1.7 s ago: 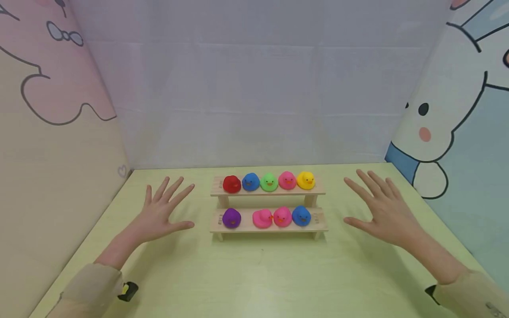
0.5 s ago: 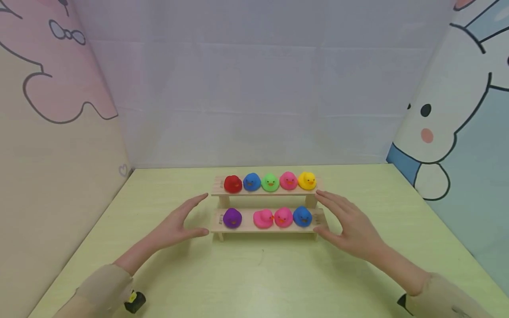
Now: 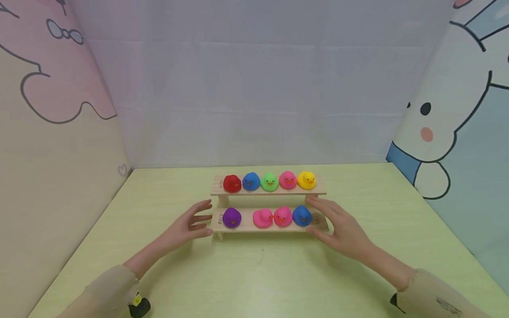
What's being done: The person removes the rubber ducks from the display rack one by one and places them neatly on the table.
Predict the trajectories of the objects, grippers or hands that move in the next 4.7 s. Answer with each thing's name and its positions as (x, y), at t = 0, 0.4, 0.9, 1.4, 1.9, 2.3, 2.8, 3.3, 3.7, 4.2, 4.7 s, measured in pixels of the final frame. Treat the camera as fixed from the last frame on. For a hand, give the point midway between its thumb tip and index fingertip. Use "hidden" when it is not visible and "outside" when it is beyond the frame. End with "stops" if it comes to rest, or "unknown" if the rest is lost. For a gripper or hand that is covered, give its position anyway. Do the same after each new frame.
blue rubber duck: (302, 216) (302, 216) (301, 215) (301, 215) (303, 216) (312, 218) (327, 215) (332, 200) (331, 194) stops
right hand: (306, 216) (304, 215) (303, 214) (300, 214) (302, 215) (311, 217) (328, 213) (332, 198) (330, 191) stops

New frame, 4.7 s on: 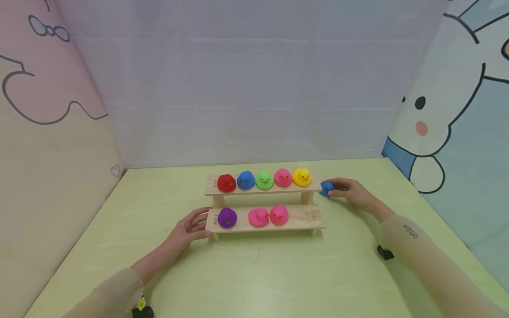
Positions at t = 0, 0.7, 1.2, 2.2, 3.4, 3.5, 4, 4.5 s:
right hand: (325, 187) (324, 188) (327, 183) (323, 176) (273, 212) (273, 212) (273, 215) (273, 217)

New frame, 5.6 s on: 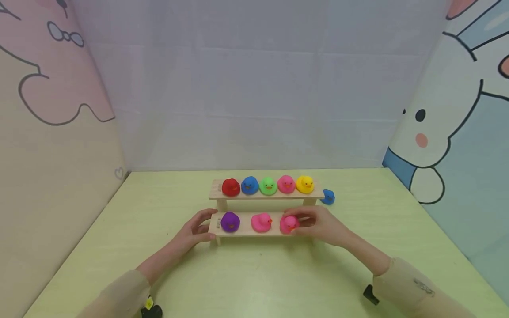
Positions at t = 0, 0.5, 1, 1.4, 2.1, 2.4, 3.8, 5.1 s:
pink rubber duck: (289, 225) (307, 222) (330, 211) (340, 202) (348, 183) (350, 182) (347, 193) (347, 198)
right hand: (286, 223) (302, 221) (326, 212) (336, 202) (347, 183) (348, 181) (345, 192) (345, 194)

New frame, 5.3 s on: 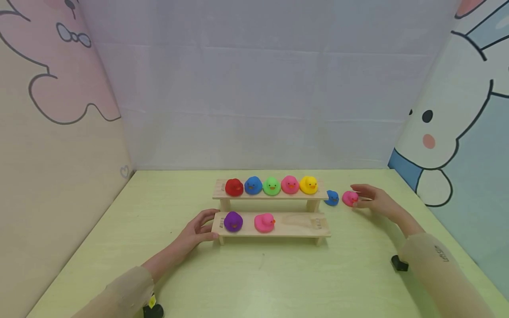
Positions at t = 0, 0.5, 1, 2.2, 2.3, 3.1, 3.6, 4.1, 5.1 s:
right hand: (350, 195) (353, 191) (354, 179) (318, 175) (311, 179) (270, 209) (265, 217) (265, 223) (263, 223)

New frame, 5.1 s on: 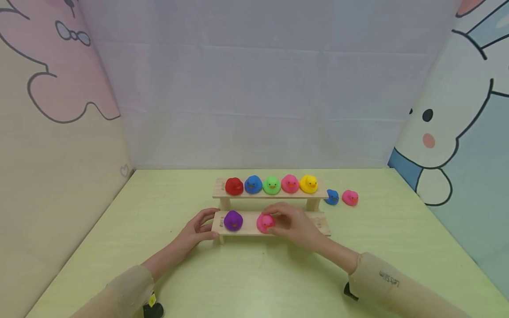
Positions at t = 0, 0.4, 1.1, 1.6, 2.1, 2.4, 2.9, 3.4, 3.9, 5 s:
pink rubber duck: (266, 223) (265, 224) (268, 223) (275, 216) (291, 204) (303, 193) (323, 177) (347, 166) (364, 166) (369, 194)
right hand: (263, 222) (262, 222) (264, 222) (272, 217) (289, 205) (302, 194) (322, 178) (346, 166) (363, 166) (369, 192)

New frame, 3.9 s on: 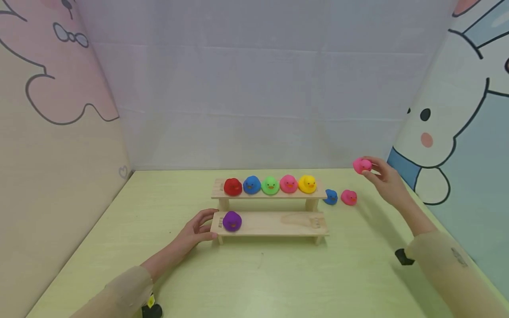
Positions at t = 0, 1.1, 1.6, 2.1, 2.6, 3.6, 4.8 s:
pink rubber duck: (362, 165) (368, 194) stops
right hand: (361, 165) (367, 192) (369, 194) (370, 195) (370, 195) (357, 154) (259, 208)

